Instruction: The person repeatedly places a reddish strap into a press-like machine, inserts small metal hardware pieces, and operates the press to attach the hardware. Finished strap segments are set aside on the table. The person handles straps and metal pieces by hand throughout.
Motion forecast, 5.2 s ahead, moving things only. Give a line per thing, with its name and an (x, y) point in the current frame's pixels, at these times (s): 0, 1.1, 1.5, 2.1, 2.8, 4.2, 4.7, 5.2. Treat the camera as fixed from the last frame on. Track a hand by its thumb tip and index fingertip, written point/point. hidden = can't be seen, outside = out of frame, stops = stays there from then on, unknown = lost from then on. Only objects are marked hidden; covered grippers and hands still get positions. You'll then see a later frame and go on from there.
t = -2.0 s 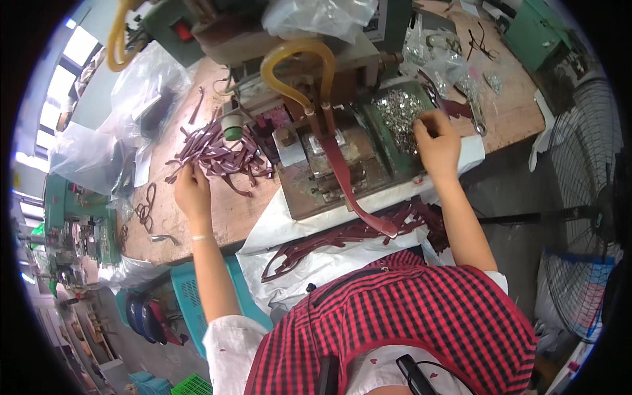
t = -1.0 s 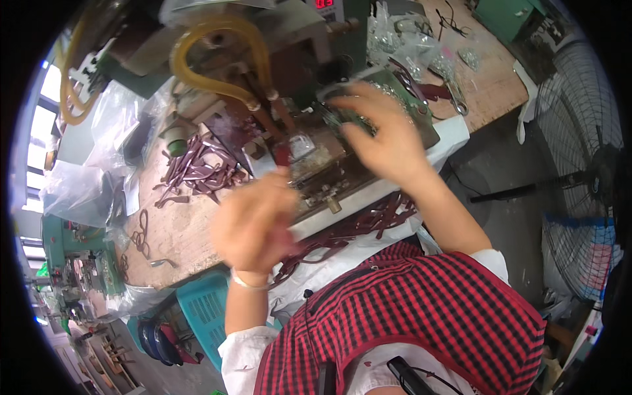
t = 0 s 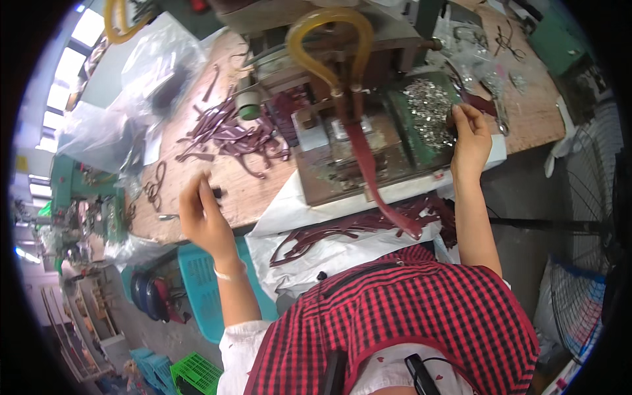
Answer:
reddish strap: hidden (212, 151) (345, 190) (378, 175) (362, 168) hidden hidden hidden
reddish strap: hidden hidden hidden hidden (163, 141) (370, 181) stops
left hand: (203, 184)/(202, 173) (224, 148)/(227, 145) (359, 194)/(358, 186) (371, 195)/(371, 190) (167, 146)/(165, 145) (378, 172)/(372, 172) (254, 153)/(254, 151) (227, 159)/(227, 161)
right hand: (453, 107)/(452, 104) (360, 116)/(365, 92) (364, 130)/(359, 93) (414, 105)/(412, 94) (437, 103)/(438, 96) (455, 114)/(466, 93) (435, 122)/(440, 115) (432, 105)/(432, 96)

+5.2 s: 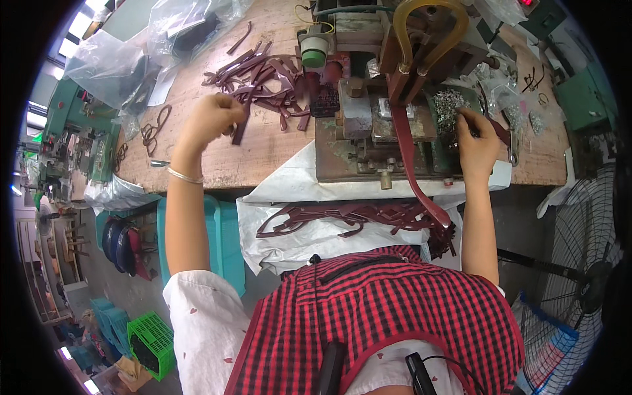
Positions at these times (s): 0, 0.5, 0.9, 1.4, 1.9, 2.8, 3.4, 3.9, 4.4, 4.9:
reddish strap: hidden (234, 88) (238, 99) (408, 166) (407, 162) (407, 162) (407, 162) hidden hidden hidden
reddish strap: hidden hidden hidden hidden hidden hidden (254, 110) (396, 169) (398, 164) (395, 163)
left hand: (242, 114)/(241, 117) (249, 86)/(245, 83) (225, 95)/(237, 95) (400, 159)/(411, 155) (351, 164)/(364, 160) (300, 106)/(299, 102) (264, 130)/(252, 126) (402, 171)/(408, 164) (405, 161)/(411, 155) (229, 120)/(237, 114)
right hand: (460, 118)/(461, 110) (435, 127)/(435, 111) (395, 99)/(408, 72) (452, 130)/(457, 118) (451, 115)/(455, 108) (463, 133)/(463, 120) (396, 96)/(404, 71) (452, 120)/(460, 116) (437, 101)/(439, 95) (463, 107)/(460, 102)

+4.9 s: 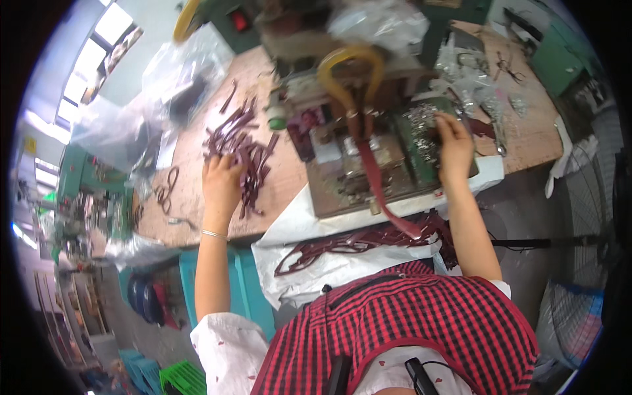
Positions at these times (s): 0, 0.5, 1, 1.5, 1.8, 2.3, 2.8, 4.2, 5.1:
reddish strap: hidden hidden (245, 162) (376, 191) (375, 189) (380, 193) (380, 193) hidden hidden
left hand: (235, 174)/(241, 167) (228, 187)/(225, 186) (259, 160)/(260, 159) (383, 195)/(381, 191) (382, 190)/(384, 189) (218, 193)/(213, 187) (235, 180)/(234, 175) (377, 188)/(378, 182) (237, 183)/(239, 167)
right hand: (438, 120)/(435, 115) (458, 155)/(458, 148) (372, 134)/(379, 112) (424, 138)/(425, 124) (436, 121)/(438, 112) (456, 124)/(453, 124) (433, 133)/(436, 126) (434, 133)/(437, 128) (432, 123)/(434, 117)

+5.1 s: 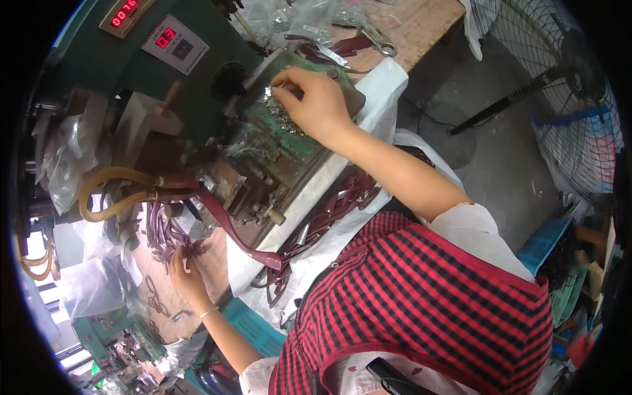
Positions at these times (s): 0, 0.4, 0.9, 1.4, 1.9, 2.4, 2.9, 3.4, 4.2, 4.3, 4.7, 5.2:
reddish strap: hidden hidden (190, 243) (246, 222) (232, 231) (251, 215) (251, 215) (251, 215) hidden hidden hidden hidden
reddish strap: hidden hidden hidden hidden hidden hidden hidden (189, 235) (270, 197) (268, 196) (267, 204) (267, 204)
small silver metal fitting: (270, 92) (306, 103) (205, 164) hidden hidden hidden hidden hidden hidden hidden hidden hidden
left hand: (187, 257)/(178, 245) (174, 248)/(169, 237) (181, 244)/(189, 244) (257, 219)/(246, 221) (240, 232)/(228, 224) (135, 290)/(133, 284) (178, 231)/(180, 237) (174, 241)/(182, 241) (257, 211)/(245, 215) (257, 211)/(245, 215) (155, 306)/(142, 306) (157, 239)/(157, 235)
right hand: (278, 90)/(278, 82) (313, 111)/(308, 103) (212, 166)/(203, 135) (239, 142)/(226, 125) (275, 114)/(272, 104) (288, 89)/(285, 81) (339, 100)/(333, 90) (212, 165)/(200, 137) (303, 95)/(302, 85) (301, 95)/(300, 85) (298, 89)/(294, 84) (335, 94)/(330, 86)

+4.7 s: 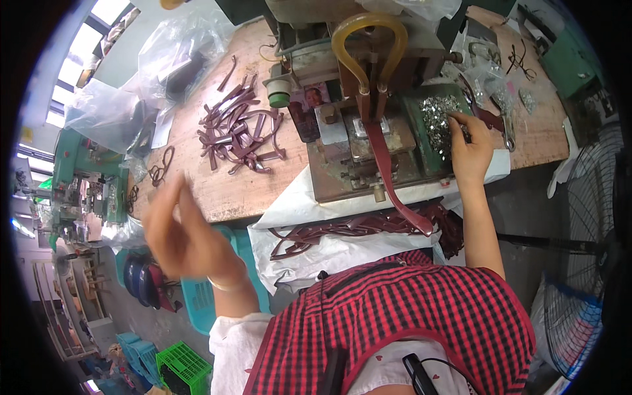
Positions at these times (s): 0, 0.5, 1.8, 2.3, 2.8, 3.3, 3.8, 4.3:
reddish strap: hidden hidden hidden hidden hidden hidden (221, 150) (370, 179)
left hand: (211, 178)/(198, 165) (234, 123)/(235, 120) (392, 175)/(397, 172) (363, 207)/(368, 197) (261, 126)/(262, 120) (246, 142)/(242, 145) (229, 141)/(243, 138) (389, 177)/(391, 174)
right hand: (457, 121)/(457, 115) (473, 146)/(474, 138) (440, 129)/(442, 113) (473, 128)/(470, 123) (446, 109)/(448, 102) (444, 135)/(444, 124) (380, 112)/(381, 85) (444, 130)/(448, 117)

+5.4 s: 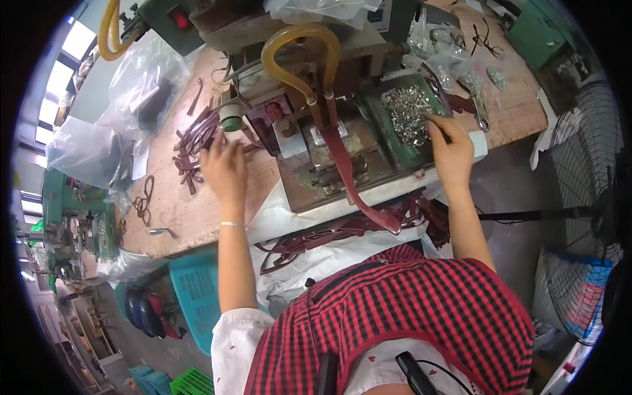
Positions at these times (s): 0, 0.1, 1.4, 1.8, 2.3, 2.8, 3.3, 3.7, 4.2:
reddish strap: hidden hidden (184, 131) (169, 161) (238, 143) (210, 97) (244, 268) (266, 284) (277, 246)
bunch of reddish straps with metal fittings: (355, 226) (355, 226) (355, 226) (355, 226) (355, 226) (355, 226) (355, 226) (377, 225) (387, 219)
left hand: (240, 146)/(233, 146) (229, 147)/(224, 147) (201, 125)/(211, 114) (201, 137)/(208, 126) (191, 138)/(203, 116) (210, 99)/(219, 89) (241, 260)/(249, 263) (268, 286)/(275, 290) (281, 256)/(278, 255)
right hand: (432, 125)/(429, 117) (439, 131)/(437, 122) (342, 118)/(325, 87) (399, 105)/(395, 89) (412, 102)/(408, 95) (331, 118)/(327, 90) (319, 259)/(300, 241) (293, 257)/(286, 247) (389, 228)/(394, 214)

